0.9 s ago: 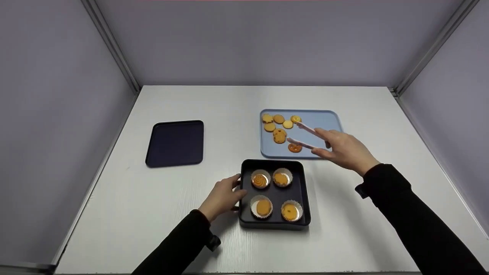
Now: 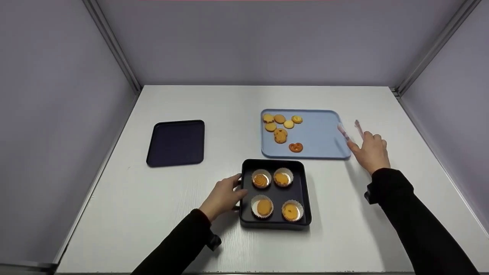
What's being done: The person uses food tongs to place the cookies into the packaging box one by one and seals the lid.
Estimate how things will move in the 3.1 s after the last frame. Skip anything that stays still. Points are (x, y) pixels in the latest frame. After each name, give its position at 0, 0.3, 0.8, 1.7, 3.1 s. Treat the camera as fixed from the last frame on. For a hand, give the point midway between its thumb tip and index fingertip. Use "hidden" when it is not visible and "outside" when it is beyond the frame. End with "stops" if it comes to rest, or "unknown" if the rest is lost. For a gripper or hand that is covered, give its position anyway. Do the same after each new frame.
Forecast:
pink-tipped food tongs: (359, 143) (367, 150) (371, 158) stops
left hand: (244, 181) (244, 181) (246, 182) (219, 163) (189, 161)
right hand: (356, 139) (366, 148) (371, 157) (369, 150) (312, 133)

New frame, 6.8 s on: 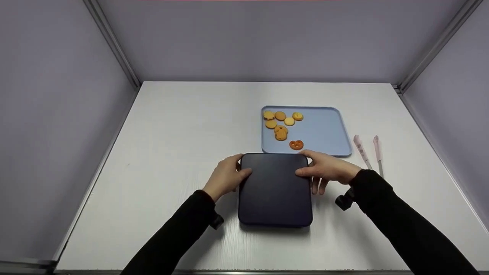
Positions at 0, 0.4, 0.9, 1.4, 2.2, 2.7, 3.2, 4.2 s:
dark navy square lid: (275, 189) (277, 189) (279, 188) (281, 186) (280, 182) (278, 180) (269, 177) (271, 176)
dark square cookie box: (275, 194) (277, 194) (278, 193) (280, 191) (280, 189) (278, 187) (269, 184) (271, 183)
left hand: (250, 165) (249, 165) (250, 164) (249, 162) (247, 158) (245, 156) (239, 153) (243, 158)
right hand: (293, 165) (294, 165) (295, 163) (296, 160) (300, 155) (299, 154) (295, 156) (297, 161)

